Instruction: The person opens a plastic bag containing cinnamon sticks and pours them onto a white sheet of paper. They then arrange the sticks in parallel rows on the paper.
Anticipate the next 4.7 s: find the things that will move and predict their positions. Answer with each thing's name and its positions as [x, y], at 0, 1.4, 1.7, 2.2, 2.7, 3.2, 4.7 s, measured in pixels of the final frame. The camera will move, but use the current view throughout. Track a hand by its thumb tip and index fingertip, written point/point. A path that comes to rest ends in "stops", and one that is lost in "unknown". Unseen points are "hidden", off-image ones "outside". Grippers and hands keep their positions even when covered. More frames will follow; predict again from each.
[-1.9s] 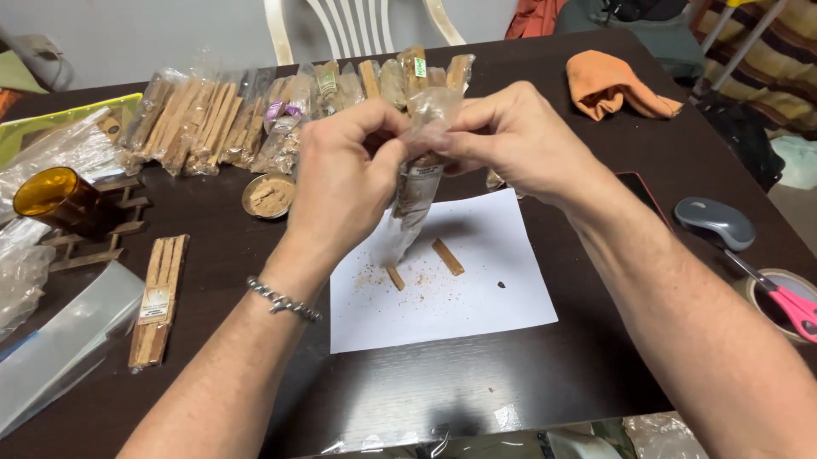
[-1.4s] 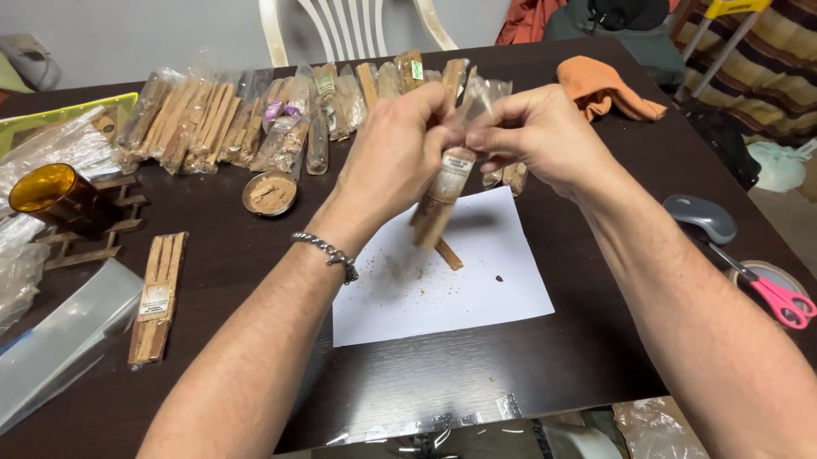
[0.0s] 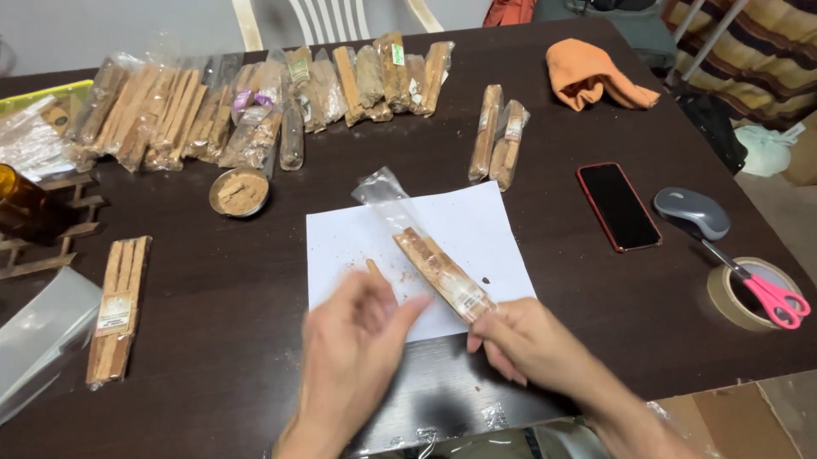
clear plastic bag with label: [431, 261] [439, 294] [427, 296] [427, 330] [398, 290] [393, 292] [391, 300]
left hand: [436, 305]/[399, 307] [447, 365]/[448, 376] [437, 362]/[433, 381] [376, 390]/[374, 404] [327, 324]/[325, 346] [319, 312]/[321, 333] [321, 307]/[302, 334]
right hand: [474, 319]/[474, 350] [445, 383]/[459, 435] [446, 392]/[458, 434] [500, 268]/[505, 237] [480, 247]/[498, 256] [488, 255]/[497, 250] [463, 247]/[465, 250]

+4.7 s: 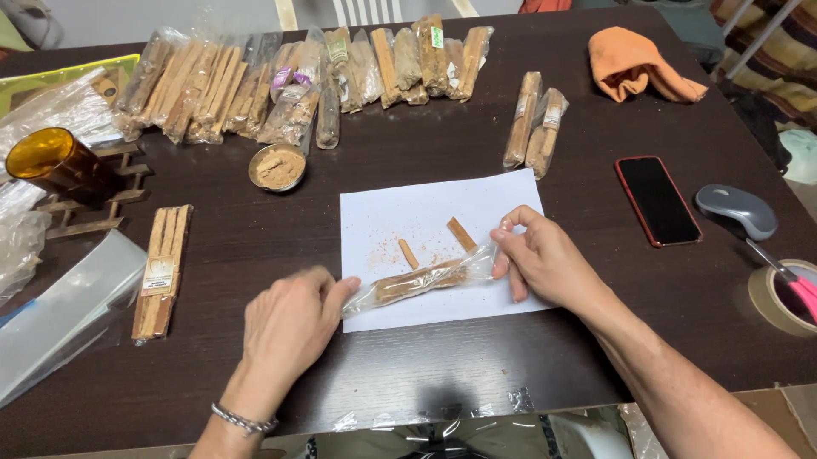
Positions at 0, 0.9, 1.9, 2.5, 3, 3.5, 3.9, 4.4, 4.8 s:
clear plastic bag with label: [421, 280] [431, 271] [438, 273] [438, 271] [444, 277] [458, 287] stops
left hand: [353, 282]/[333, 308] [381, 280]/[378, 294] [397, 286]/[398, 282] [417, 281]/[398, 295] [438, 296]/[424, 315] [432, 307]/[439, 316] [455, 309]/[440, 318] [456, 316]/[448, 305] [431, 307]/[437, 324]
right hand: [496, 233]/[497, 237] [480, 239]/[492, 197] [472, 247]/[463, 248] [467, 234]/[458, 222] [446, 309]/[453, 280] [453, 319]/[437, 295] [459, 323]/[445, 308] [456, 323]/[439, 303] [451, 329]/[436, 304]

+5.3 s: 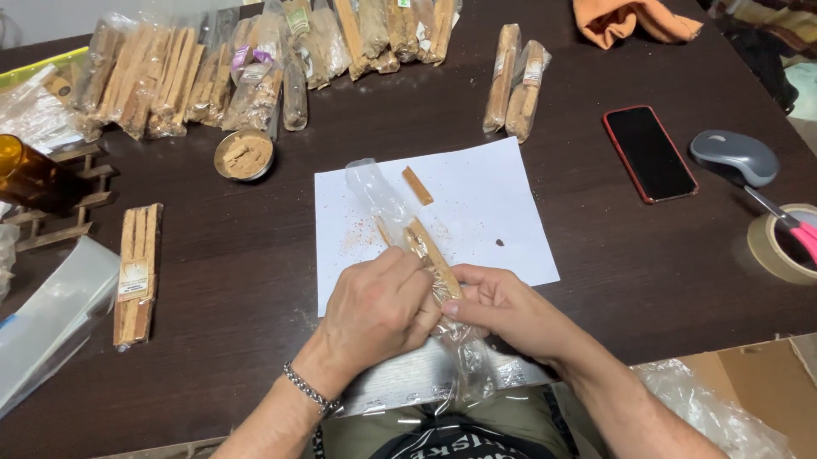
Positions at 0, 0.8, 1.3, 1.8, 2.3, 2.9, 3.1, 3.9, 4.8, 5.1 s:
clear plastic bag with label: [434, 273] [442, 270] [444, 263] [443, 264] [443, 266] [446, 258] [438, 256] [393, 222] [218, 220] [196, 288]
left hand: [429, 285]/[419, 297] [441, 304]/[429, 325] [433, 288]/[421, 303] [416, 284]/[416, 307] [427, 285]/[416, 306] [416, 275]/[427, 273] [412, 277]/[419, 279] [329, 223]/[343, 199] [168, 226]/[139, 172] [125, 322]/[72, 292]
right hand: [443, 308]/[427, 296] [440, 309]/[424, 285] [438, 291]/[417, 272] [439, 291]/[433, 294] [444, 299]/[425, 277] [458, 286]/[438, 265] [447, 295]/[441, 241] [458, 288]/[448, 266] [461, 251]/[464, 191] [493, 270]/[495, 198]

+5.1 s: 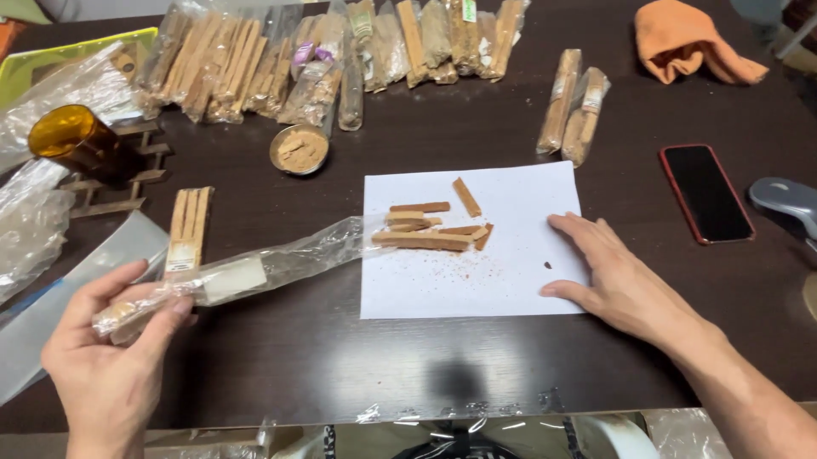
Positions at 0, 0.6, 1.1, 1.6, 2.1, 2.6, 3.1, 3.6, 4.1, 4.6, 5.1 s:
white sheet of paper: [472, 241] [473, 241] [477, 245] [477, 289] stops
short flat cinnamon stick: [467, 196] [467, 196] [467, 196] [457, 232] [485, 224] [494, 225] stops
thin cinnamon stick: [420, 207] [420, 207] [420, 207] [420, 207] [425, 239] [463, 216] [453, 224] [453, 221] [452, 214] [447, 225] [459, 229]
left hand: [185, 301]/[141, 265] [197, 352]/[85, 328] [388, 278]/[396, 281] [407, 321]/[403, 321] [408, 261]/[409, 252] [441, 242]/[444, 230] [436, 250]/[432, 253] [441, 237]/[440, 230] [437, 231]/[451, 204] [425, 235]/[435, 229] [439, 238]/[445, 238]
right hand: [543, 292]/[549, 220] [539, 280]/[538, 218] [482, 275]/[469, 230] [459, 245]/[466, 221] [494, 226]/[486, 215] [501, 234]/[493, 206] [504, 232]/[496, 207] [505, 229]/[497, 206] [509, 227]/[498, 205] [514, 227]/[502, 202] [508, 227]/[496, 207]

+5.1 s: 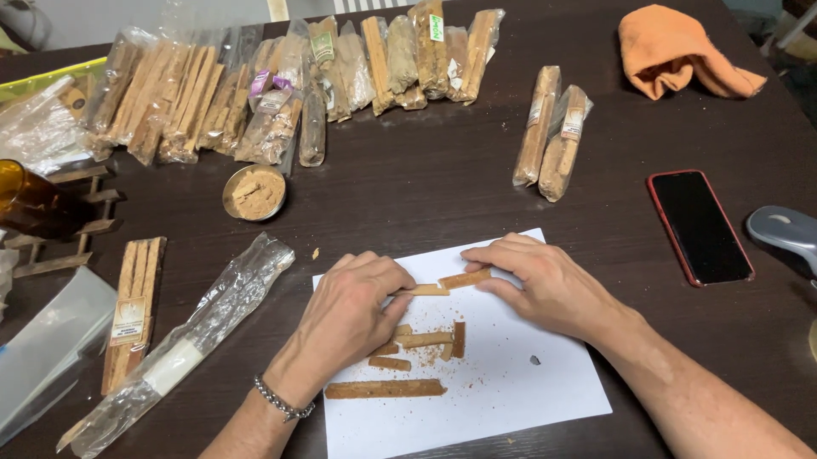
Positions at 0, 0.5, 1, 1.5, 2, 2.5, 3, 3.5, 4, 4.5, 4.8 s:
short flat cinnamon stick: [465, 278] [468, 268] [457, 272] [457, 272] [457, 272] [457, 272] [457, 272] [457, 272] [445, 274] [480, 258] [482, 261]
long cinnamon stick: [386, 389] [386, 389] [386, 389] [386, 389] [386, 389] [386, 389] [386, 389] [379, 424] [402, 303] [406, 286] [411, 294]
thin cinnamon stick: [421, 291] [391, 295] [391, 295] [395, 306] [405, 307] [402, 305] [396, 310] stops
pale cinnamon stick: [426, 339] [426, 339] [425, 348] [447, 295] [443, 300] [440, 300] [448, 302] stops
left hand: [402, 298]/[409, 297] [363, 327]/[360, 318] [361, 335]/[366, 330] [379, 315]/[387, 295] [390, 311]/[402, 301] [389, 313]/[400, 297] [357, 371]/[364, 350] [348, 391]/[344, 372] [364, 320]/[366, 317] [366, 297]/[376, 296] [373, 302]/[382, 295]
right hand: [478, 283]/[464, 260] [471, 302]/[462, 260] [427, 362]/[414, 337] [454, 308]/[445, 299] [454, 304]/[442, 289] [452, 306]/[440, 290] [456, 359]/[442, 324] [427, 419]/[428, 407] [450, 297]/[438, 270] [488, 265]/[479, 244] [490, 272]/[480, 253]

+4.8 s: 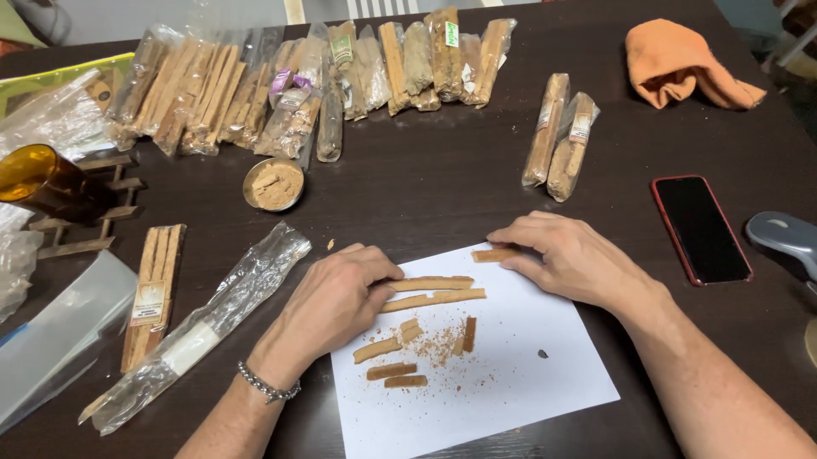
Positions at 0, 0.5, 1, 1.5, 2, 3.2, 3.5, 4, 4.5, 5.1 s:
short flat cinnamon stick: [494, 255] [493, 254] [493, 257] [495, 268] [495, 273] [495, 277] stops
broken cinnamon stick: [377, 349] [377, 349] [377, 349] [377, 349] [377, 349] [377, 349] [377, 349] [377, 349] [381, 365] [406, 358]
small dark cinnamon piece: [468, 334] [468, 334] [468, 334] [468, 334] [468, 334] [468, 334] [468, 334] [468, 334] [471, 345] [480, 356]
left hand: [389, 290]/[397, 284] [392, 282]/[403, 277] [395, 287]/[407, 272] [398, 287]/[407, 279] [400, 292]/[409, 278] [409, 297]/[417, 277] [409, 300]/[416, 281] [350, 305]/[351, 278] [366, 375]/[370, 353] [385, 366]/[396, 339]
right hand: [501, 264]/[492, 247] [501, 260]/[494, 247] [503, 263]/[492, 247] [505, 274]/[493, 254] [503, 280]/[492, 260] [495, 284]/[482, 260] [495, 286]/[481, 260] [514, 250]/[502, 224] [489, 345]/[462, 333] [479, 356]/[464, 342]

